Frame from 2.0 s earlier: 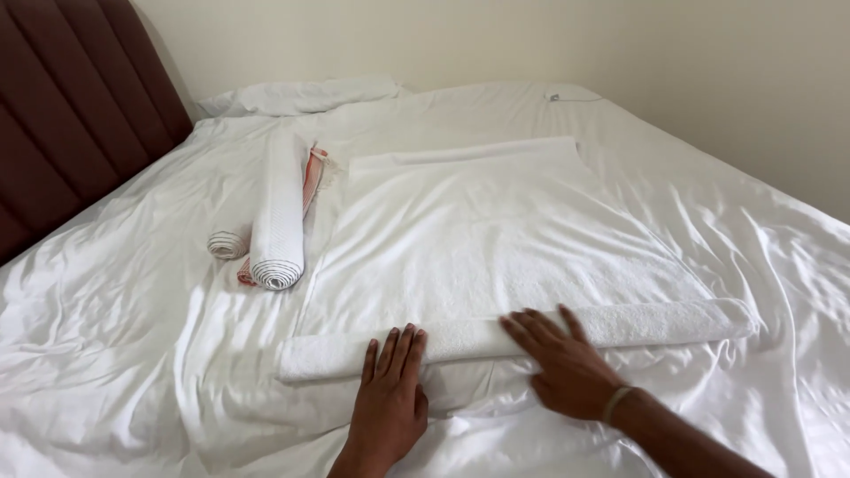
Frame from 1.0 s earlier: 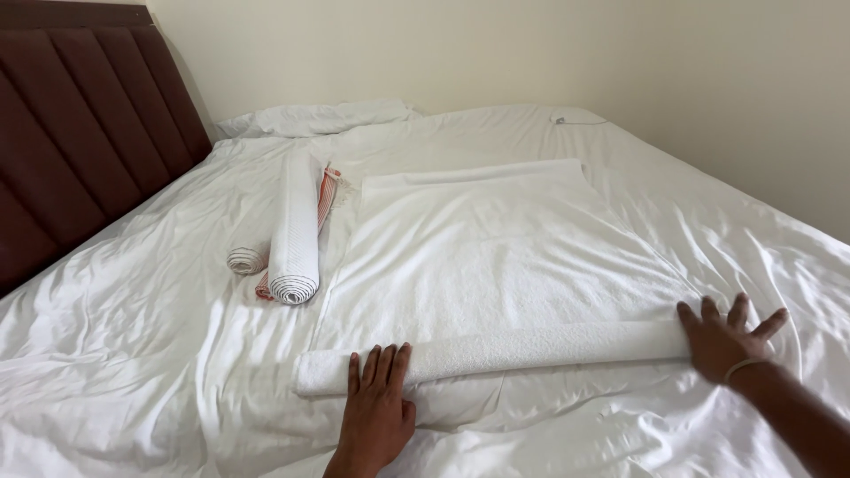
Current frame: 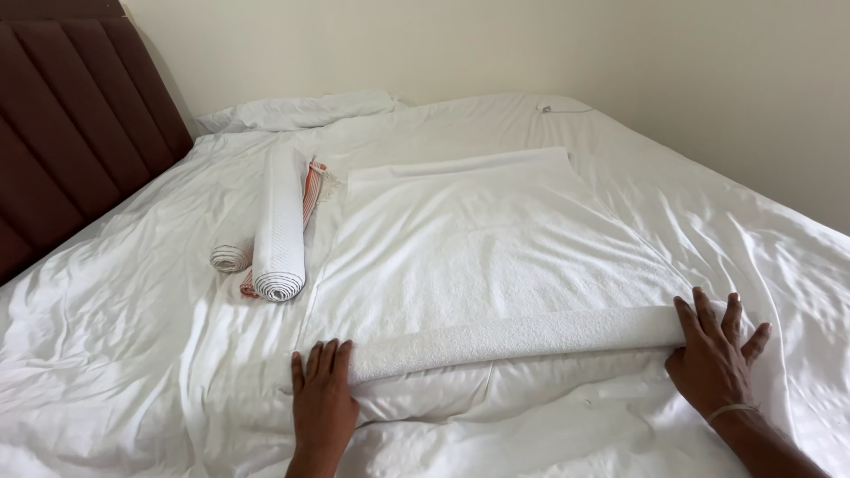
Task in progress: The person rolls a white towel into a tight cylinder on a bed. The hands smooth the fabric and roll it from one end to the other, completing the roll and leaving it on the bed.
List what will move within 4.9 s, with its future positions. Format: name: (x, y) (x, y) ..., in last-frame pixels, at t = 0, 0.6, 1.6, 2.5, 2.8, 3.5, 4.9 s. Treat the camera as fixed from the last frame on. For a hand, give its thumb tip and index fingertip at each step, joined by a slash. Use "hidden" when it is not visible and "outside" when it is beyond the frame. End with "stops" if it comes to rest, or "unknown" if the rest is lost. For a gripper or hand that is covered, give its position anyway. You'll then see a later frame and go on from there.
white terry towel: (499, 266) (494, 271) (496, 297) (500, 283) (492, 281) stops
left hand: (339, 395)/(347, 344) (322, 393)/(336, 348) (342, 417)/(348, 391) (349, 369)/(344, 349) (426, 380)/(414, 342) (422, 384)/(405, 343) (418, 334)/(406, 333)
right hand: (679, 361)/(679, 301) (640, 346)/(602, 312) (664, 377)/(631, 357) (647, 323)/(630, 323) (636, 316)/(620, 311) (550, 368)/(546, 312) (606, 368)/(577, 313)

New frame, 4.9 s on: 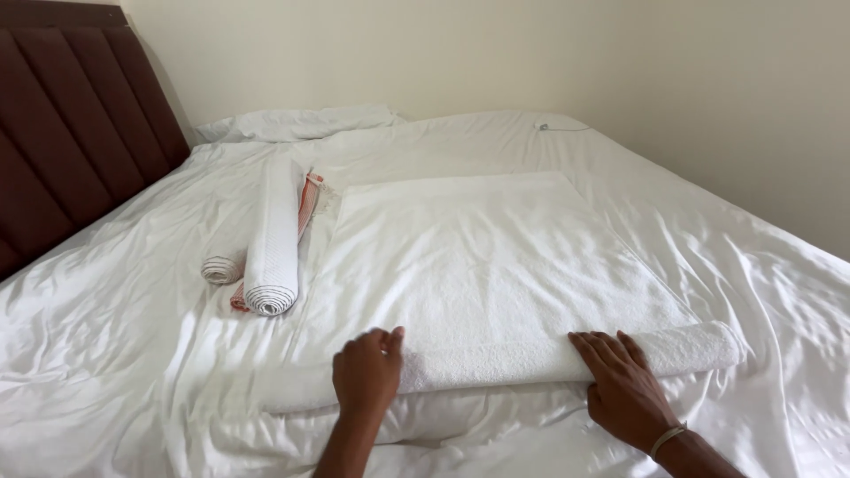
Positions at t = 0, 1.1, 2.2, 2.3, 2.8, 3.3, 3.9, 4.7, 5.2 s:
left hand: (408, 346)/(397, 344) (394, 408)/(382, 353) (379, 396)/(368, 345) (422, 389)/(408, 344) (442, 345)/(415, 327) (279, 379)/(256, 367) (376, 387)/(348, 330) (327, 403)/(343, 366) (307, 422)/(329, 397)
right hand: (597, 386)/(570, 330) (586, 387)/(569, 331) (600, 388)/(575, 321) (575, 390)/(554, 323) (496, 351)/(506, 320) (647, 336)/(646, 313) (627, 375)/(610, 336) (649, 381)/(606, 328) (656, 388)/(620, 355)

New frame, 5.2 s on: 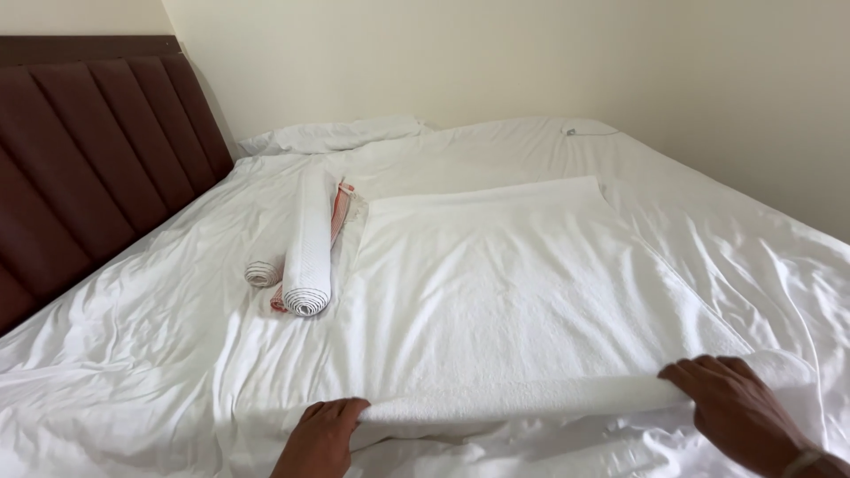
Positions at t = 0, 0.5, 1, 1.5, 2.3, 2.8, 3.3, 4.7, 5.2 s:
white terry towel: (525, 316) (526, 308) (517, 308) (509, 304) (520, 305) (520, 307) (526, 303) (521, 302) (518, 304)
left hand: (343, 432)/(363, 408) (368, 384)/(369, 386) (432, 387)/(414, 356) (439, 405)/(425, 363) (368, 412)/(372, 369) (404, 389)/(401, 364) (383, 353)/(362, 349) (408, 422)/(395, 364) (402, 422)/(394, 360)
right hand: (700, 410)/(659, 374) (673, 364)/(648, 356) (607, 340)/(593, 330) (634, 416)/(602, 334) (710, 394)/(677, 335) (706, 388)/(683, 337) (702, 392)/(680, 335) (658, 402)/(649, 331) (645, 413)/(613, 341)

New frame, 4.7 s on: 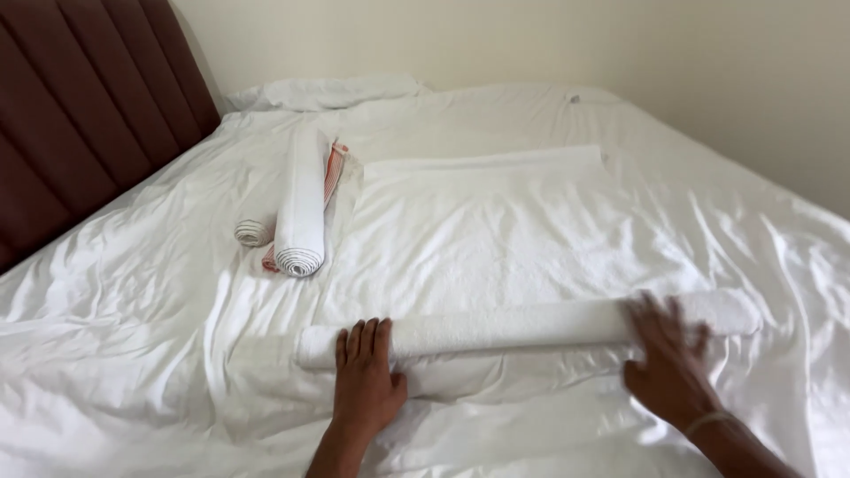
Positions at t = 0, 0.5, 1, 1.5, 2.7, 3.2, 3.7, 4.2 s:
white terry towel: (511, 263) (509, 264) (509, 263) (511, 264) (507, 262) (510, 270) (514, 268) (510, 285)
left hand: (395, 376)/(383, 320) (389, 376)/(382, 317) (388, 374)/(381, 316) (369, 367)/(368, 317) (400, 362)/(399, 311) (356, 368)/(305, 329) (379, 362)/(388, 325) (372, 374)/(381, 354)
right hand: (636, 362)/(634, 294) (624, 371)/(600, 303) (623, 370)/(597, 302) (636, 370)/(605, 301) (634, 352)/(620, 302) (681, 347)/(703, 299) (613, 344)/(599, 305) (628, 362)/(608, 334)

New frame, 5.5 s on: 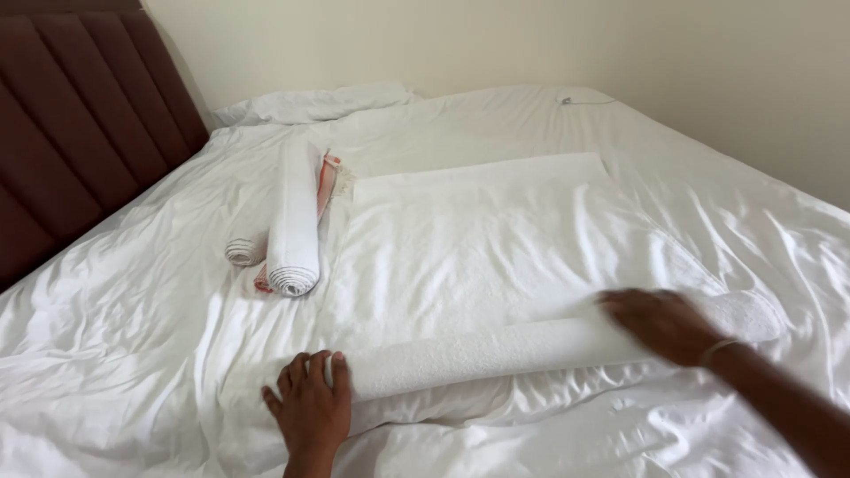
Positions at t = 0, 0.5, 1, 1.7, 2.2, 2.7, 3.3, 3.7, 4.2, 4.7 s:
left hand: (340, 357)/(326, 354) (335, 360)/(320, 352) (423, 335)/(414, 323) (417, 395)/(398, 334) (381, 390)/(396, 336) (357, 385)/(363, 338) (349, 381)/(360, 353) (346, 384)/(358, 355) (323, 355)/(311, 321) (322, 344)/(293, 353)
right hand: (627, 324)/(609, 305) (633, 352)/(618, 309) (635, 352)/(622, 310) (636, 350)/(627, 308) (653, 357)/(631, 303) (678, 350)/(652, 309) (685, 357)/(657, 327) (674, 341)/(652, 330) (660, 306)/(631, 294) (658, 298)/(647, 290)

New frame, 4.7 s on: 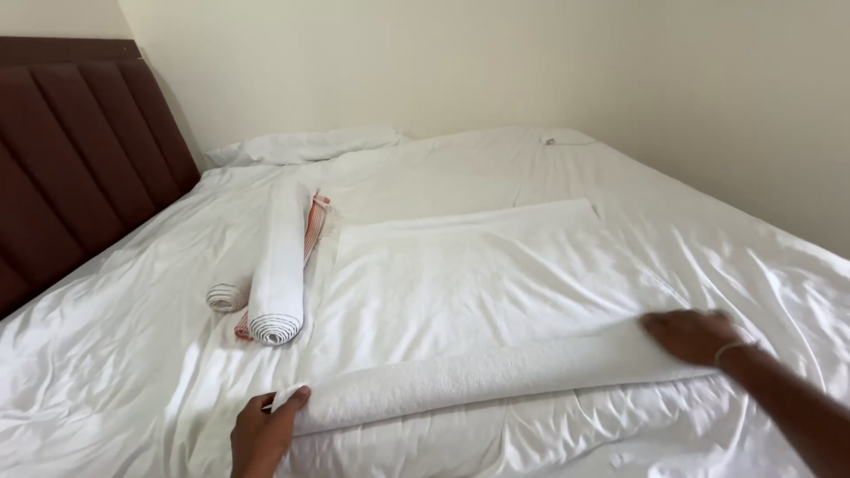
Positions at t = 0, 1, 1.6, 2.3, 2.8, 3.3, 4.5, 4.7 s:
left hand: (305, 390)/(274, 401) (302, 394)/(277, 377) (343, 402)/(330, 381) (356, 400)/(347, 371) (365, 416)/(371, 373) (370, 409)/(366, 396) (380, 358)/(369, 363) (432, 344)/(416, 334)
right hand: (649, 332)/(637, 323) (686, 326)/(705, 321) (678, 336)/(679, 319) (634, 395)/(618, 348) (645, 392)/(616, 339) (645, 383)/(614, 344) (612, 330)/(604, 331) (523, 338)/(509, 328)

